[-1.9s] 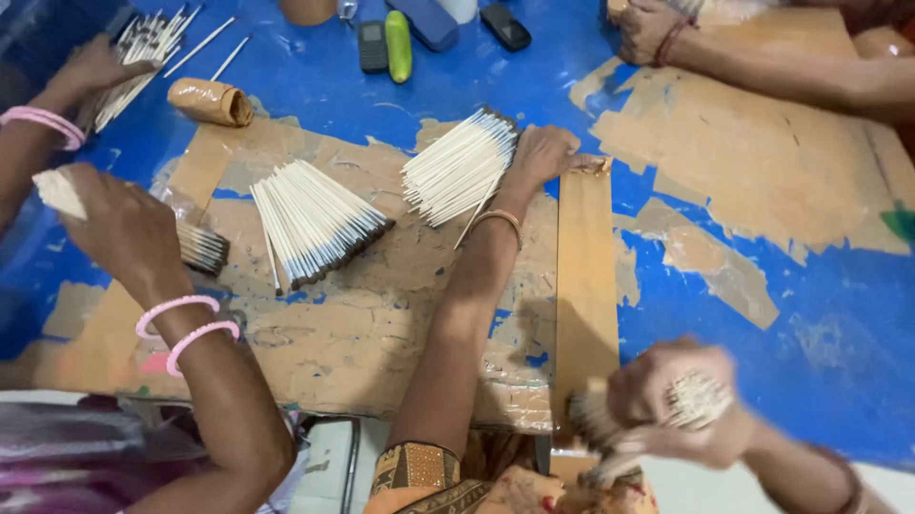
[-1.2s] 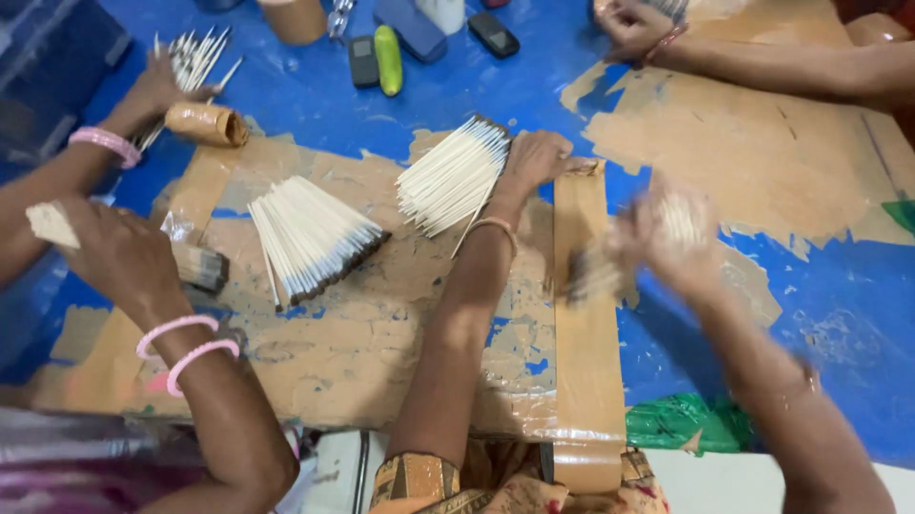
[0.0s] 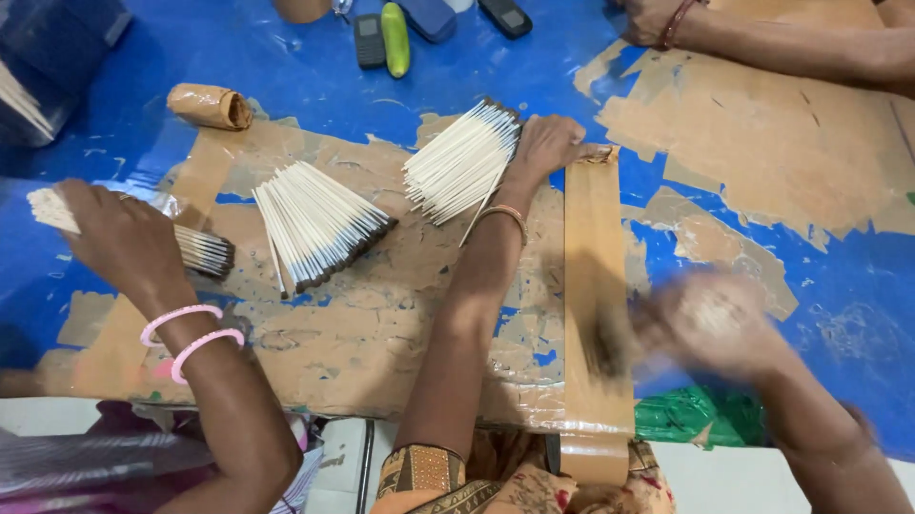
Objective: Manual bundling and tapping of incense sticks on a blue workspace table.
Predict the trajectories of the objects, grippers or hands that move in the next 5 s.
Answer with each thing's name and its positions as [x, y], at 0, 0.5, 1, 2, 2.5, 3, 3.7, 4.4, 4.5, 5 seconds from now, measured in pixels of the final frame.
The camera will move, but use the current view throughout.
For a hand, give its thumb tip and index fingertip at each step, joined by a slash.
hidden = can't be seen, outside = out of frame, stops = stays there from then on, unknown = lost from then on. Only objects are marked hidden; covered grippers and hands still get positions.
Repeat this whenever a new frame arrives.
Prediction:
bundle of pale dark-tipped sticks: [665, 326] [638, 166] [625, 308] [843, 364] stops
brown packing tape roll with pulled-out strip: [595, 314] [588, 320] [585, 300] [594, 309] [629, 305] [589, 418] [587, 445] [593, 456] [591, 458] [588, 441]
left hand: [605, 152]/[563, 151] [594, 161]/[570, 156] [597, 147]/[560, 144] [633, 118]/[574, 106] [583, 299]/[588, 288] [582, 353]/[601, 350] [582, 405]/[578, 387] [590, 441]/[596, 427] [592, 450]/[588, 435] [603, 431]/[596, 405]
right hand: [660, 324]/[655, 317] [599, 148]/[626, 144] [602, 313]/[608, 292] [663, 114]/[660, 98] [803, 174]/[811, 168] [627, 360]/[638, 337] [631, 418]/[616, 405] [648, 411]/[627, 413] [647, 427]/[623, 422] [566, 483]/[580, 445]

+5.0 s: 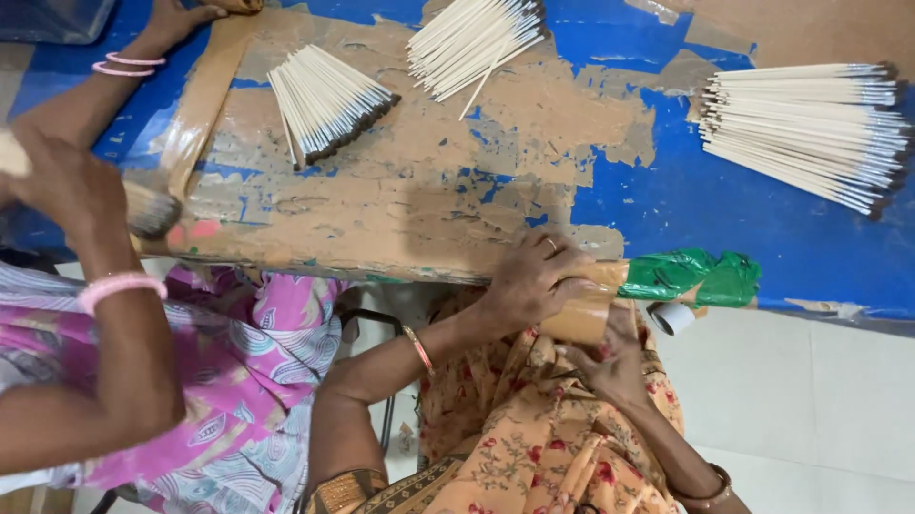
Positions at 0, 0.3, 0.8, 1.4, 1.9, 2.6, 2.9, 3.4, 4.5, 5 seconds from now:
bundle of pale dark-tipped sticks: [803, 131] [803, 131] [803, 131] [795, 115] [856, 153] [838, 164] [827, 168] [705, 71] [612, 46] [581, 29]
brown packing tape roll with pulled-out strip: [583, 306] [586, 256] [588, 239] [580, 244] [549, 238] [540, 210] [547, 215] [560, 246] [586, 257] [601, 259]
left hand: [592, 285]/[586, 261] [607, 60]/[606, 45] [599, 39]/[594, 27] [604, 58]/[576, 49] [598, 63]/[555, 61] [593, 65]/[556, 73] [596, 67]/[563, 69] [537, 83]/[524, 88] [589, 66]/[557, 70] [600, 66]/[592, 62]
right hand: [565, 351]/[582, 321] [584, 417]/[571, 405] [580, 408]/[582, 383] [720, 244]/[735, 113] [725, 173]/[742, 131] [719, 151]/[736, 130] [703, 135]/[722, 120] [606, 50]/outside [574, 159]/[592, 141] [559, 88]/[595, 84]

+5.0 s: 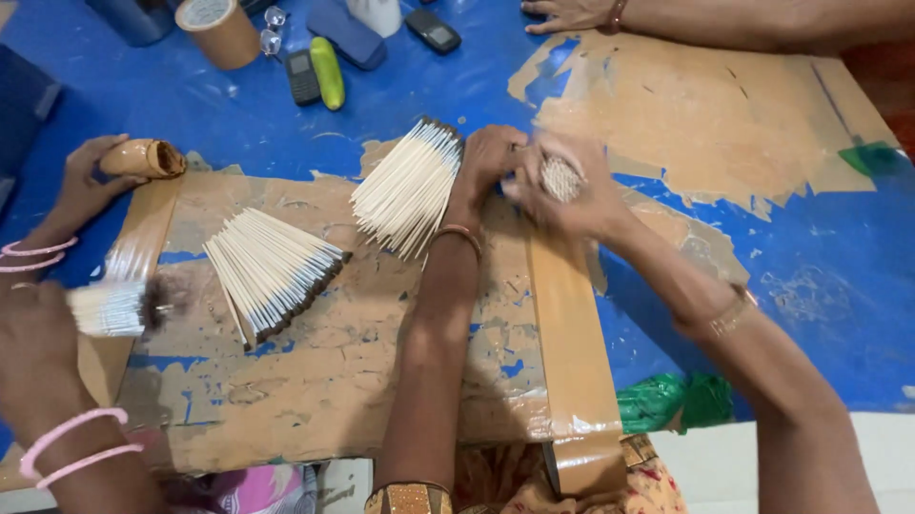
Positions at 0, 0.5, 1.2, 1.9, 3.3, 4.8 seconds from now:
bundle of pale dark-tipped sticks: [550, 186] [567, 213] [690, 426] [577, 130] [628, 430] [551, 264]
brown packing tape roll with pulled-out strip: [569, 328] [584, 318] [578, 298] [572, 304] [575, 296] [579, 355]
left hand: [536, 151]/[527, 146] [545, 153]/[512, 153] [552, 150]/[522, 150] [541, 153]/[523, 148] [544, 153]/[512, 156] [542, 159]/[505, 160]
right hand: [514, 197]/[548, 192] [531, 200]/[550, 191] [684, 477]/[714, 470] [545, 117]/[557, 112] [593, 474]/[605, 452] [528, 258]/[539, 227]

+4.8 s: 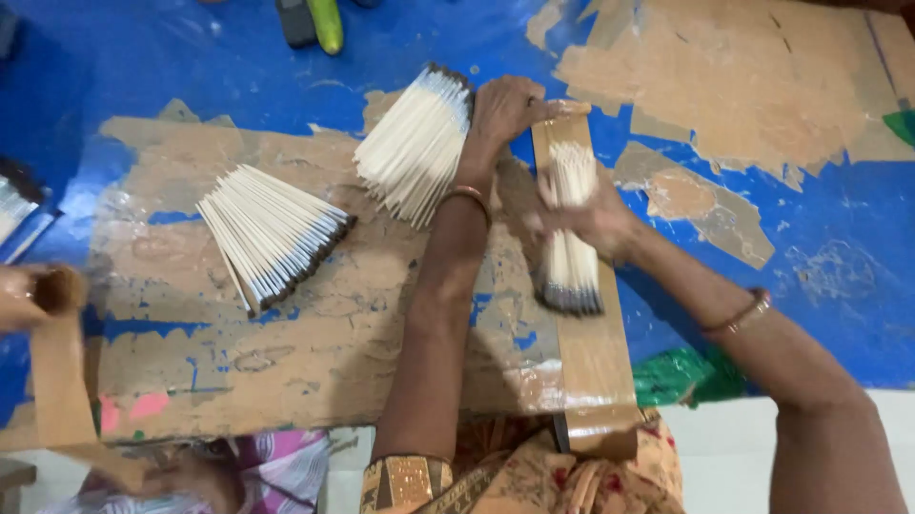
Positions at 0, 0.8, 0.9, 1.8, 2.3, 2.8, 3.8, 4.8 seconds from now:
bundle of pale dark-tipped sticks: [570, 231] [670, 417] [619, 374] [622, 345] [563, 110] [614, 402] [574, 138] [594, 245]
brown packing tape roll with pulled-out strip: [589, 326] [578, 275] [579, 276] [571, 262] [577, 287] [575, 268] [575, 289] [586, 314]
left hand: [562, 112]/[520, 112] [562, 111]/[525, 113] [564, 110]/[525, 115] [561, 113]/[521, 113] [551, 100]/[529, 107] [558, 105]/[522, 105] [544, 107]/[528, 108] [561, 97]/[527, 97]
right hand: [546, 225]/[559, 190] [611, 447]/[634, 435] [598, 398]/[617, 396] [591, 369]/[599, 343] [521, 121]/[538, 104] [599, 443]/[600, 416] [537, 158]/[548, 142] [547, 276]/[547, 234]

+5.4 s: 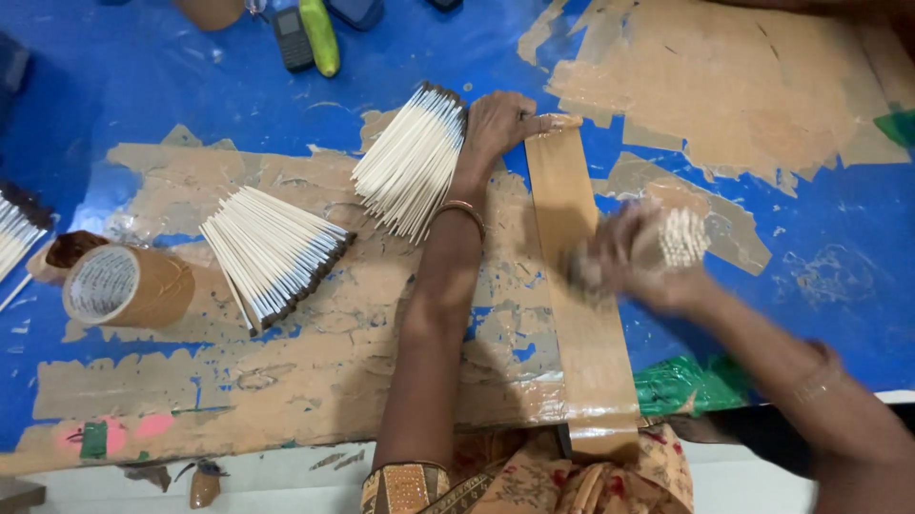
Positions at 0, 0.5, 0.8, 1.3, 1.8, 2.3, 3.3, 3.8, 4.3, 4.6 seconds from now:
bundle of pale dark-tipped sticks: [636, 254] [590, 131] [753, 224] [743, 257] stops
bundle of pale dark-tipped sticks: [410, 160] [410, 160] [410, 160] [385, 184] [391, 179] [415, 174] [575, 226] [578, 223] [629, 357] [629, 401]
brown packing tape roll with pulled-out strip: [583, 303] [584, 288] [578, 277] [588, 290] [585, 309] [558, 303] [563, 308] [576, 312] [567, 327] [567, 329]
left hand: [556, 121]/[521, 125] [553, 117]/[526, 115] [553, 108]/[522, 110] [529, 122]/[523, 102] [543, 128]/[541, 118] [534, 125]/[530, 119] [545, 127]/[532, 124] [536, 144]/[522, 132] [531, 142]/[522, 132] [529, 140]/[521, 127]
right hand: [588, 262]/[605, 261] [549, 139]/[566, 124] [658, 220]/[685, 172] [457, 193]/[402, 141] [426, 194]/[383, 164] [396, 182]/[387, 174] [526, 137]/[552, 131] [524, 123]/[558, 112] [534, 283]/[553, 271] [569, 300]/[577, 287]

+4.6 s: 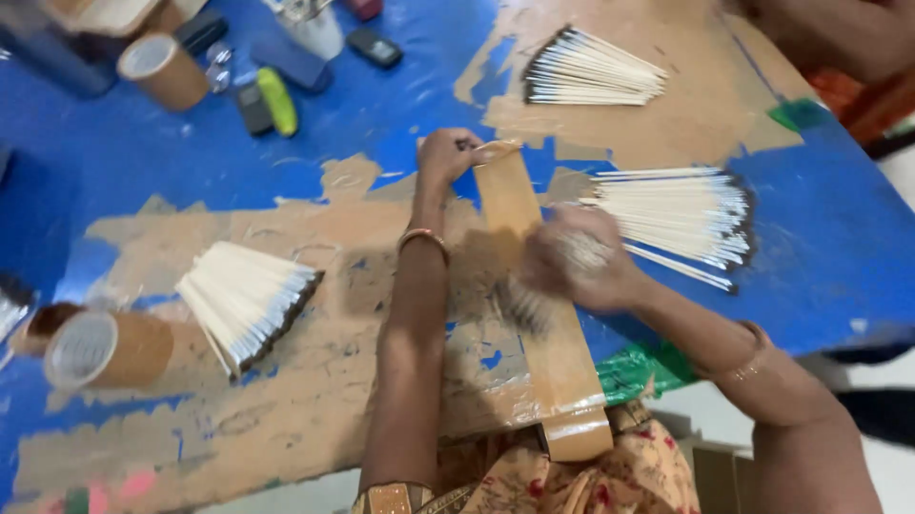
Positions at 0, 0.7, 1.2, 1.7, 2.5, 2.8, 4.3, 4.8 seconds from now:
bundle of pale dark-tipped sticks: [550, 280] [607, 391] [549, 251] [527, 164] [482, 179] [574, 385] [531, 257] [539, 273]
brown packing tape roll with pulled-out strip: [546, 326] [543, 287] [547, 299] [545, 300] [549, 301] [540, 281] [556, 321] [552, 323]
right hand: [529, 270]/[535, 258] [583, 413]/[591, 398] [508, 249]/[530, 247] [498, 165]/[518, 155] [440, 164]/[448, 149] [575, 437]/[569, 410] [506, 239]/[509, 234] [517, 291]/[512, 270]

